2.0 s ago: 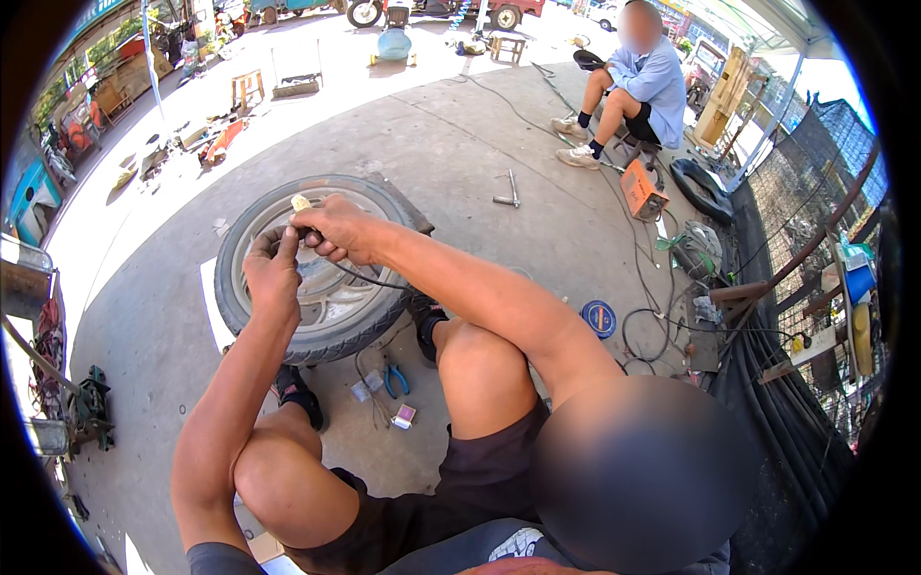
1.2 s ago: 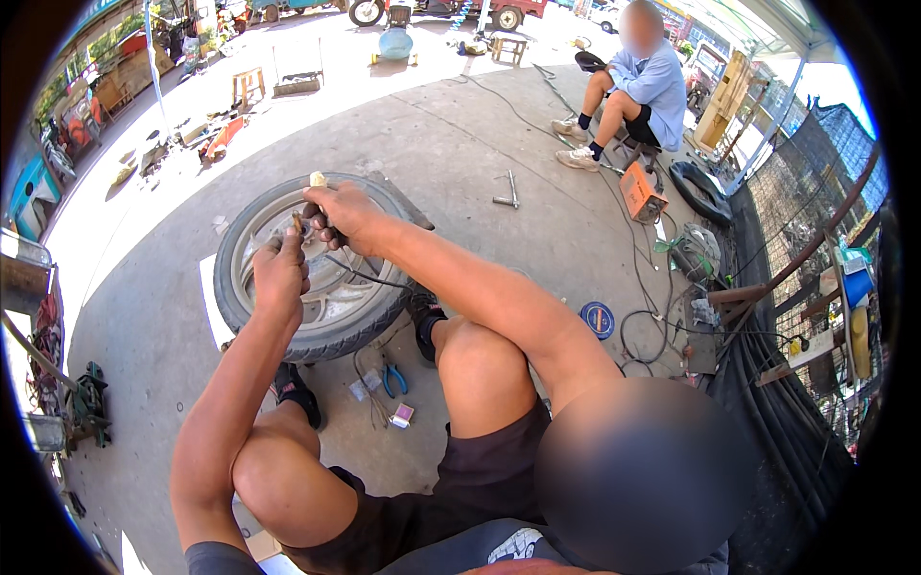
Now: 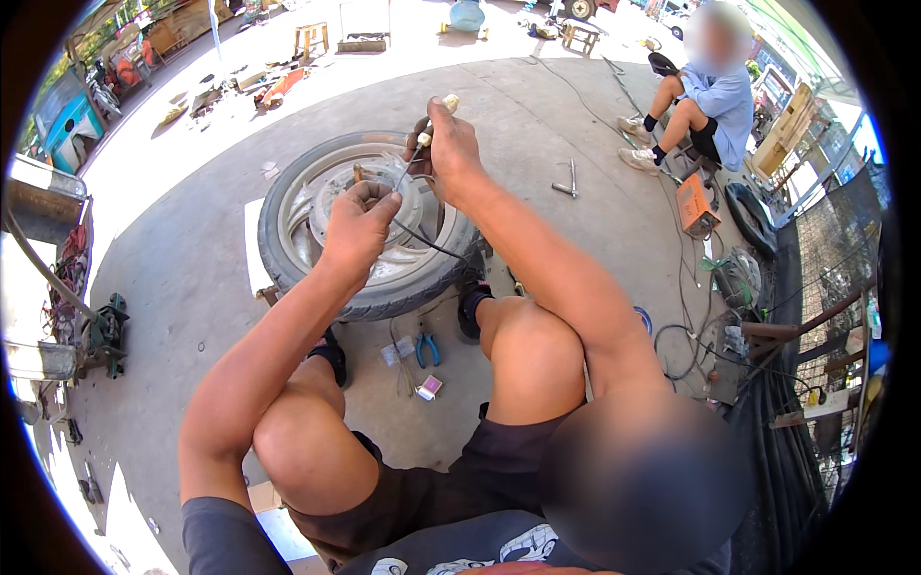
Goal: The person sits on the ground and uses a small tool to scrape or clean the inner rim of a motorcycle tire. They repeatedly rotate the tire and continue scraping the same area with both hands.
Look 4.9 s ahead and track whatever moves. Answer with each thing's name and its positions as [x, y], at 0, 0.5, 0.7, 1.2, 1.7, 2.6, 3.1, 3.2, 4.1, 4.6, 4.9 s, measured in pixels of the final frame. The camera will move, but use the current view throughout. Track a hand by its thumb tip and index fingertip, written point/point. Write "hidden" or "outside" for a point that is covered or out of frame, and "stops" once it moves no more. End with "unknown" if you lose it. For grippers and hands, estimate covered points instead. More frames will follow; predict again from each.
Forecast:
screwdriver with cream and black handle: [427, 135] [417, 144] [405, 143] [379, 150] [375, 155] [429, 147] [394, 165] [397, 168] [336, 195] [332, 194] [328, 196]
left hand: [400, 192]/[393, 196] [394, 202]/[392, 207] [385, 202]/[382, 206] [340, 195]/[339, 196] [334, 195]/[330, 191] [440, 150]/[427, 109] [561, 176]/[534, 117] [559, 236]/[542, 187] [510, 303]/[501, 289] [492, 287]/[483, 278] [483, 287]/[476, 281]
right hand: [433, 98]/[417, 126] [421, 104]/[407, 136] [408, 108]/[396, 142] [368, 140]/[360, 162] [354, 156]/[348, 175] [384, 158]/[381, 158] [361, 185]/[364, 186] [366, 188]/[369, 189] [326, 213]/[335, 218] [323, 216]/[332, 220] [321, 219]/[331, 222]

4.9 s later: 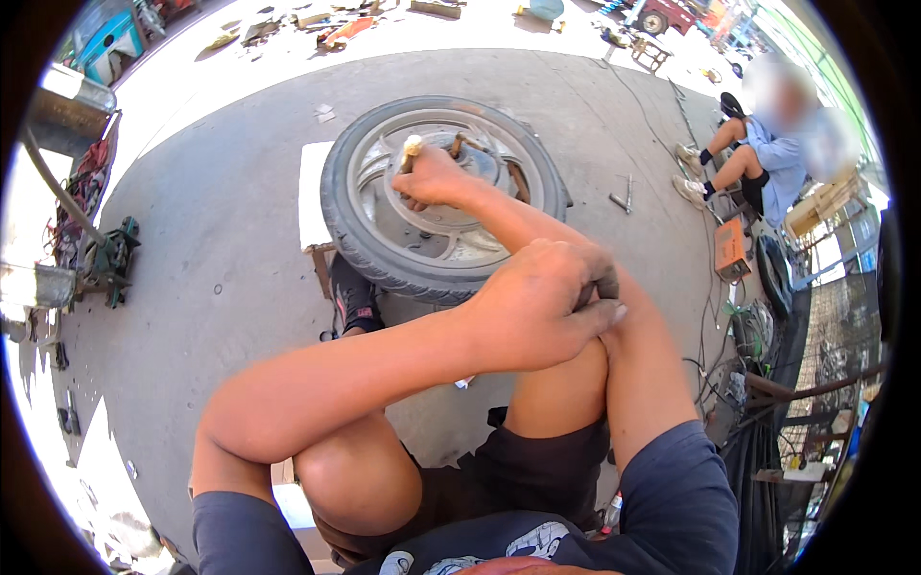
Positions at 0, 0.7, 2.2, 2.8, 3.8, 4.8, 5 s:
screwdriver with cream and black handle: [409, 158] hidden hidden [400, 138] [387, 143] [395, 144] [403, 141]
left hand: [612, 312]/[602, 302] [469, 159]/[457, 153] [467, 159]/[461, 155] [599, 271]/[590, 266] [586, 269]/[582, 262] [597, 268]/[592, 260] [597, 270]/[592, 262]
right hand: [397, 181]/[405, 186] [381, 176]/[387, 172] [386, 156]/[386, 140] [385, 146]/[412, 132] [383, 156]/[398, 137] [385, 154]/[401, 133] [390, 152]/[406, 134]

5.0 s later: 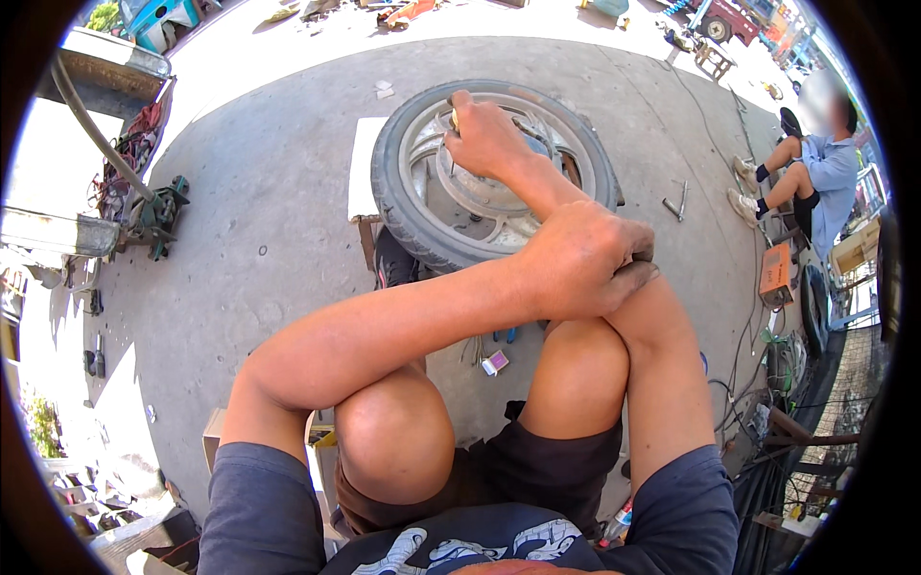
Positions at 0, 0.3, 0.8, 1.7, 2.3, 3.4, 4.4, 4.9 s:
screwdriver with cream and black handle: [455, 122] [437, 124] [439, 128] [436, 129] [440, 128] [431, 128] [431, 131] hidden
right hand: [442, 133]/[459, 116] [433, 139]/[449, 117] [433, 141]/[451, 123] [429, 142]/[448, 123] [434, 140]/[448, 120] [426, 141]/[441, 122] [437, 139]/[436, 112] [450, 145]/[447, 114]

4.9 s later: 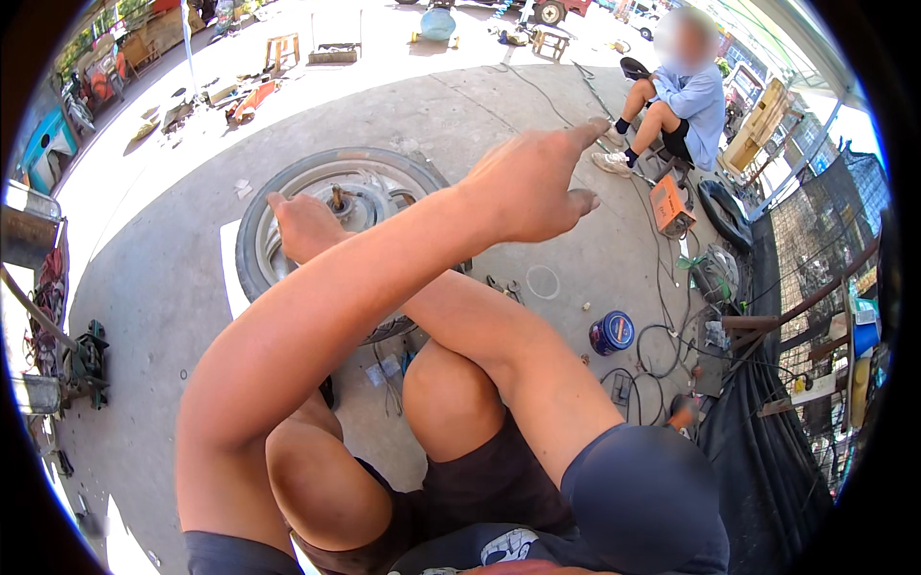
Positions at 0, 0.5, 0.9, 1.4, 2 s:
left hand: [583, 196]/[589, 117] [616, 129]/[597, 58] [591, 156]/[570, 80] [518, 239]/[495, 171] [613, 355]/[608, 294]
right hand: [287, 229]/[277, 201] [270, 252]/[277, 217] [287, 239]/[277, 203] [278, 229]/[272, 201] [281, 220]/[277, 186]

